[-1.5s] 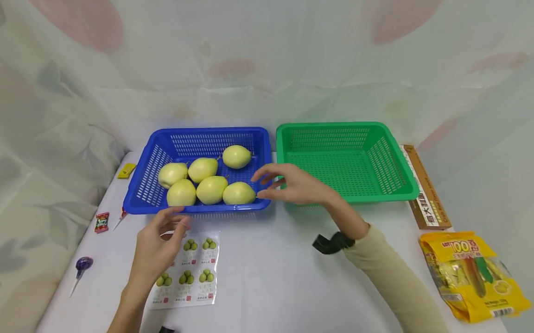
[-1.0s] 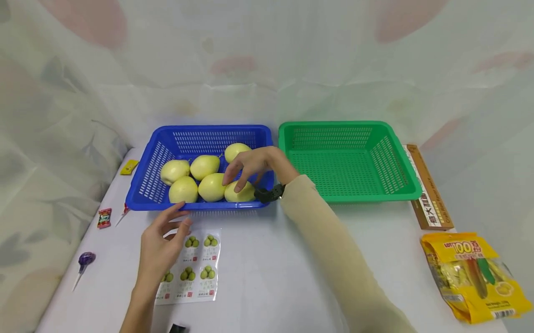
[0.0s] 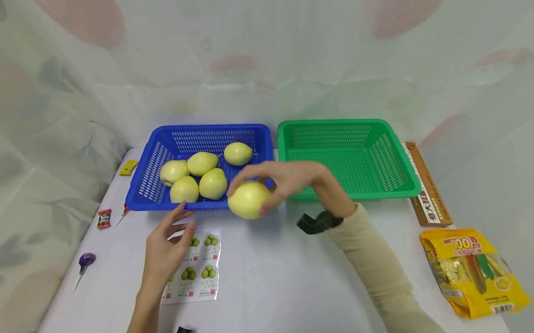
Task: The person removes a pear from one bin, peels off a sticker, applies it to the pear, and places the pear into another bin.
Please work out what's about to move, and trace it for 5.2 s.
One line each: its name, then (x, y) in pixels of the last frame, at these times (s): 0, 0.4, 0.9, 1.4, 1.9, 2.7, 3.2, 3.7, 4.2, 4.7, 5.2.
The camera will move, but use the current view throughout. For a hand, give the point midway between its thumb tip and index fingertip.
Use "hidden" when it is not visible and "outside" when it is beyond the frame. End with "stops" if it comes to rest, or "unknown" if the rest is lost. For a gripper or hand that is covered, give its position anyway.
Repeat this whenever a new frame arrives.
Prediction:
yellow-green pear: (249, 200) (287, 260) (275, 247) (274, 248) (255, 242) (255, 242) (255, 242) (255, 242) (258, 238) stops
white pear-print sticker: (212, 246) (212, 246) (212, 246) (212, 246) (212, 246) (212, 246) (210, 246) (217, 258) (281, 245) (275, 245) (276, 244)
left hand: (182, 215) (222, 229) (261, 250) (258, 252) (190, 252) (196, 257) (195, 256) (197, 255) (257, 238) (261, 244) (261, 245)
right hand: (237, 206) (275, 264) (273, 242) (273, 249) (210, 280) (201, 236) (201, 236) (211, 248) (272, 237) stops

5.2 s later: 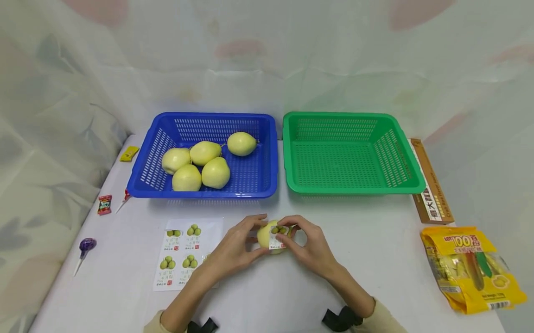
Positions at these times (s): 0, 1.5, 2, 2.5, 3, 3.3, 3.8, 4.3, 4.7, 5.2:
yellow-green pear: (273, 237) (279, 245) (279, 245) (278, 245) (276, 245) (274, 243) (299, 235) (322, 147) (307, 147) (305, 147)
white pear-print sticker: (279, 237) (282, 242) (281, 242) (277, 243) (275, 242) (272, 239) (302, 232) (322, 139) (305, 140) (302, 141)
left hand: (263, 238) (269, 241) (272, 238) (271, 236) (270, 233) (264, 231) (270, 223) (289, 203) stops
right hand: (273, 233) (275, 243) (279, 226) (276, 244) (276, 234) (266, 243) (291, 235) (313, 142) (296, 141) (298, 138)

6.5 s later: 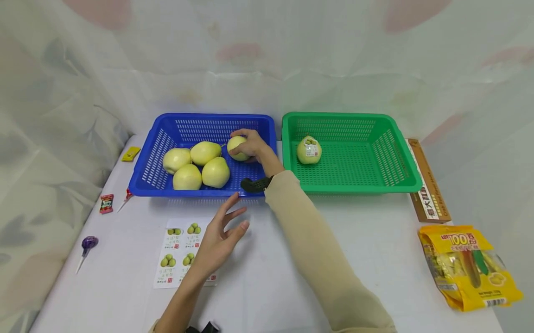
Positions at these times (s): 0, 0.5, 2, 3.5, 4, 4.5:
yellow-green pear: (239, 148) (241, 135) (280, 241) stops
white pear-print sticker: hidden hidden (208, 263) (208, 263) (209, 266) (224, 273)
left hand: (237, 208) (237, 209) (259, 238) (183, 252) (190, 262) (197, 259)
right hand: (223, 143) (227, 131) (272, 241) (196, 257) (199, 256) (216, 262)

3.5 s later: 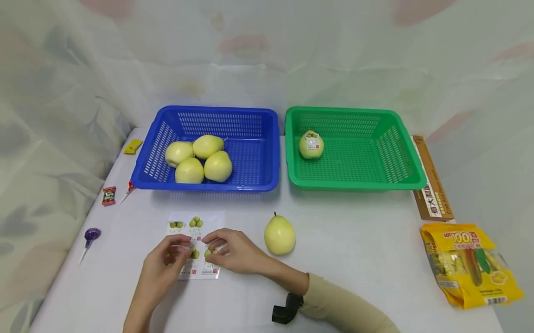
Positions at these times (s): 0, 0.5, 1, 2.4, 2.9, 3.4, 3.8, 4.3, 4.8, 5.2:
white pear-print sticker: (211, 262) (211, 261) (227, 269) (284, 242) (285, 238) (284, 237) (285, 238) (282, 239) (282, 239) (286, 234)
left hand: (185, 246) (192, 256) (199, 253) (270, 237) (274, 236) (273, 235) (273, 235) (270, 227) stops
right hand: (198, 251) (201, 250) (218, 257) (276, 238) (275, 220) (271, 225) (275, 217) (278, 222) (276, 221) (272, 237)

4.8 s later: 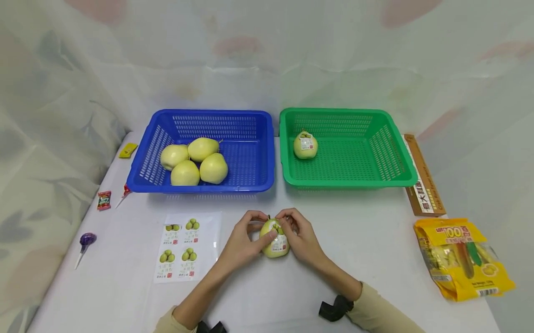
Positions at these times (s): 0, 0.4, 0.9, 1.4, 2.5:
yellow-green pear: (275, 239) (277, 235) (314, 187) (333, 140) (333, 146)
white pear-print sticker: (279, 238) (282, 233) (323, 186) (335, 134) (336, 143)
left hand: (265, 225) (264, 227) (276, 206) (288, 192) (240, 203)
right hand: (272, 220) (268, 237) (309, 189) (322, 135) (303, 118)

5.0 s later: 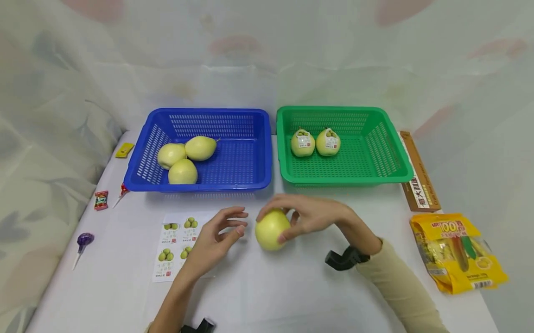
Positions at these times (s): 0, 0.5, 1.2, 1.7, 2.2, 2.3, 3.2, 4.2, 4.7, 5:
yellow-green pear: (273, 230) (282, 245) stops
white pear-print sticker: (185, 255) (185, 255) (185, 255) (185, 255) (186, 262) (185, 262) (287, 245) (288, 251) (289, 250) (287, 246)
left hand: (238, 220) (261, 239) (256, 244) (169, 248) (170, 257) (169, 258) (257, 247) (276, 245) stops
right hand: (262, 229) (276, 236) (279, 238) (185, 256) (178, 251) (178, 250) (282, 235) (285, 236) (281, 241) (282, 228)

